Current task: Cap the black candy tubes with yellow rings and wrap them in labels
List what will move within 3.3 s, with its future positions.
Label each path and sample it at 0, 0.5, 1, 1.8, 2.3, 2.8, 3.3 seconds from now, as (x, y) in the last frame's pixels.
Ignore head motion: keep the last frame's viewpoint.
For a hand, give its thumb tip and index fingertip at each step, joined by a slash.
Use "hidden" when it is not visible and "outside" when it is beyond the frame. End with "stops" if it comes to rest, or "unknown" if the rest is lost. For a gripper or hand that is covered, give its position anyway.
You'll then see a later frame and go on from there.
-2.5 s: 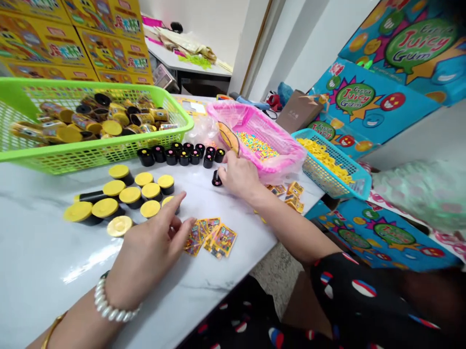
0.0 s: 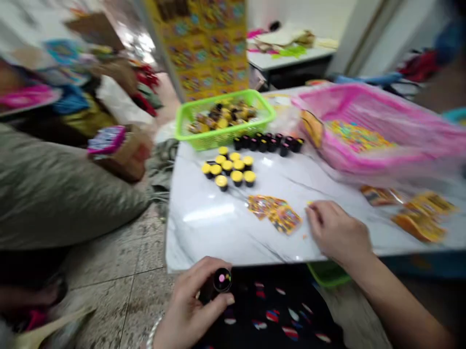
black candy tube: (221, 281) (94, 289) (151, 292) (263, 297) (267, 257) (278, 257) (289, 257)
left hand: (223, 288)/(225, 272) (113, 283)/(106, 271) unknown

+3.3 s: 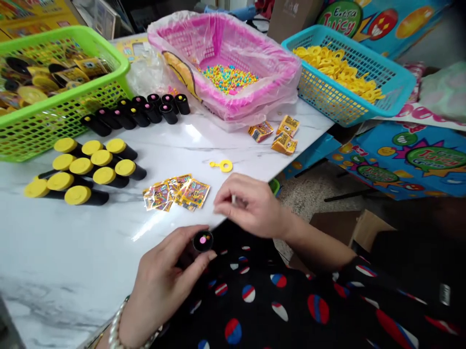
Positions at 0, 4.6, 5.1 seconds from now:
black candy tube: (202, 241) (151, 198) (131, 259)
yellow ring cap: (225, 166) hidden (235, 174)
left hand: (209, 254)/(209, 232) (147, 263)/(135, 241) (141, 266)/(127, 246)
right hand: (216, 207)/(219, 209) (159, 211)/(145, 184) (199, 186)/(187, 181)

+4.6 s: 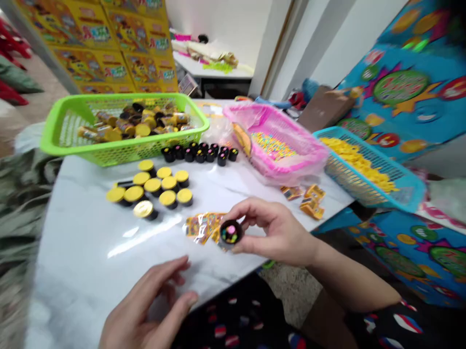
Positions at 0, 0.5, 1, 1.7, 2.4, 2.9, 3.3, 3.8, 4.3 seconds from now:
black candy tube: (231, 234) (174, 284) (176, 284) (175, 297) (180, 291) (179, 293) (179, 292) (180, 293) (179, 297)
yellow ring cap: hidden (260, 224) (252, 221) (177, 293) (182, 298) (174, 300) (178, 295) (178, 292) (179, 291)
left hand: (189, 295)/(181, 266) (179, 297)/(172, 269) (179, 295)/(174, 275) (173, 301)/(172, 292) (175, 300)/(174, 284) (178, 298)/(176, 287) (177, 300)/(174, 283) (175, 298)/(175, 285) (170, 289)/(187, 274)
right hand: (234, 247)/(228, 220) (250, 229)/(242, 222) (246, 228)/(252, 221) (165, 284)/(177, 276) (173, 297)/(172, 284) (173, 294)/(170, 293) (169, 301)/(182, 286) (159, 295)/(171, 288) (168, 288)/(174, 288)

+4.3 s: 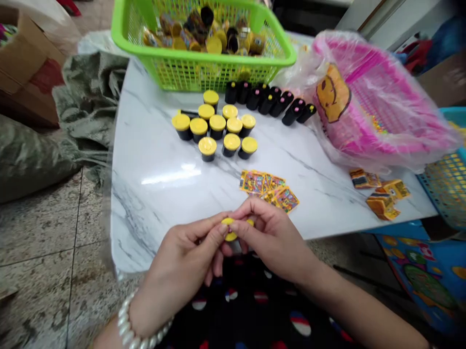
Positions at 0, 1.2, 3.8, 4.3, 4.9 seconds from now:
black candy tube: (229, 234) (224, 226) (188, 159) stops
yellow ring cap: (229, 229) (226, 225) (186, 155) stops
left hand: (232, 225)/(240, 218) (230, 238)/(235, 222) (165, 98)/(159, 99) unknown
right hand: (230, 224)/(234, 226) (227, 230)/(231, 219) (274, 179)/(272, 182) (296, 173)/(286, 178) (291, 169)/(285, 174)

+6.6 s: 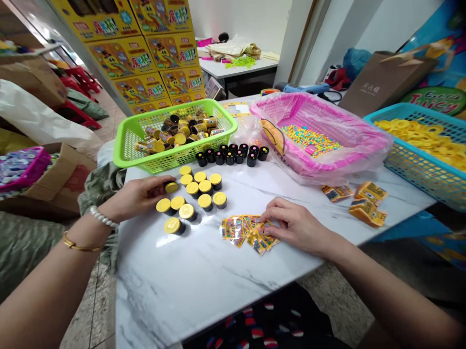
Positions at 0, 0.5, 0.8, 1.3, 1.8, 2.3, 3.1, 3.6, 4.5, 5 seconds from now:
black candy tube with yellow cap: (219, 200) (219, 200) (219, 200) (219, 200) (219, 200) (225, 207) (218, 235) (220, 238) (209, 258) (206, 256)
yellow printed label sleeve: hidden (255, 231) (266, 226) (215, 275) (196, 286) (187, 262) (197, 248) (198, 247) (193, 265) (200, 261)
right hand: (266, 231)/(262, 225) (267, 226)/(262, 226) (271, 227)/(272, 231) (218, 273)/(226, 278) (217, 243)/(224, 239) (228, 214)/(216, 198) (219, 245)/(219, 227) (223, 252)/(224, 233) (220, 271)/(205, 264) (214, 249)/(212, 247)

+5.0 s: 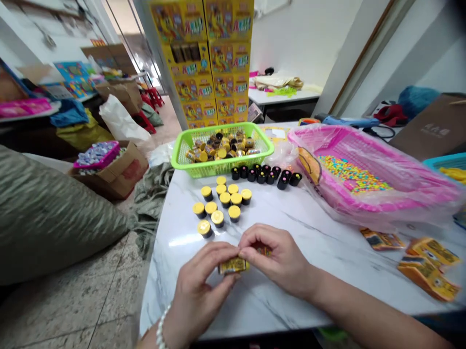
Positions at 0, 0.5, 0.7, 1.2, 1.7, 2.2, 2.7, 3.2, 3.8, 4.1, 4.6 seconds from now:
black candy tube with yellow cap: (234, 265) (240, 252) (244, 249) (242, 232) (244, 240) (253, 246) (236, 267) (214, 162) hidden hidden hidden
black candy tube: (205, 230) (205, 230) (205, 230) (205, 230) (205, 230) (205, 230) (205, 230) (205, 230) (205, 232) (217, 253) (226, 267)
yellow ring cap: (204, 227) (204, 227) (204, 227) (204, 227) (204, 227) (204, 227) (204, 227) (204, 227) (204, 230) (217, 251) (226, 264)
yellow printed label sleeve: (231, 266) (235, 250) (238, 245) (238, 230) (240, 239) (249, 245) (234, 264) (218, 162) hidden hidden hidden
right hand: (245, 259)/(243, 257) (250, 262)/(244, 244) (259, 257)/(251, 242) (255, 244)/(253, 230) (249, 249)/(249, 231) (255, 238)/(254, 233) (241, 284)/(228, 253) (219, 172)/(221, 165) (289, 209)/(288, 212) (299, 214)/(296, 217) (286, 259)/(288, 256)

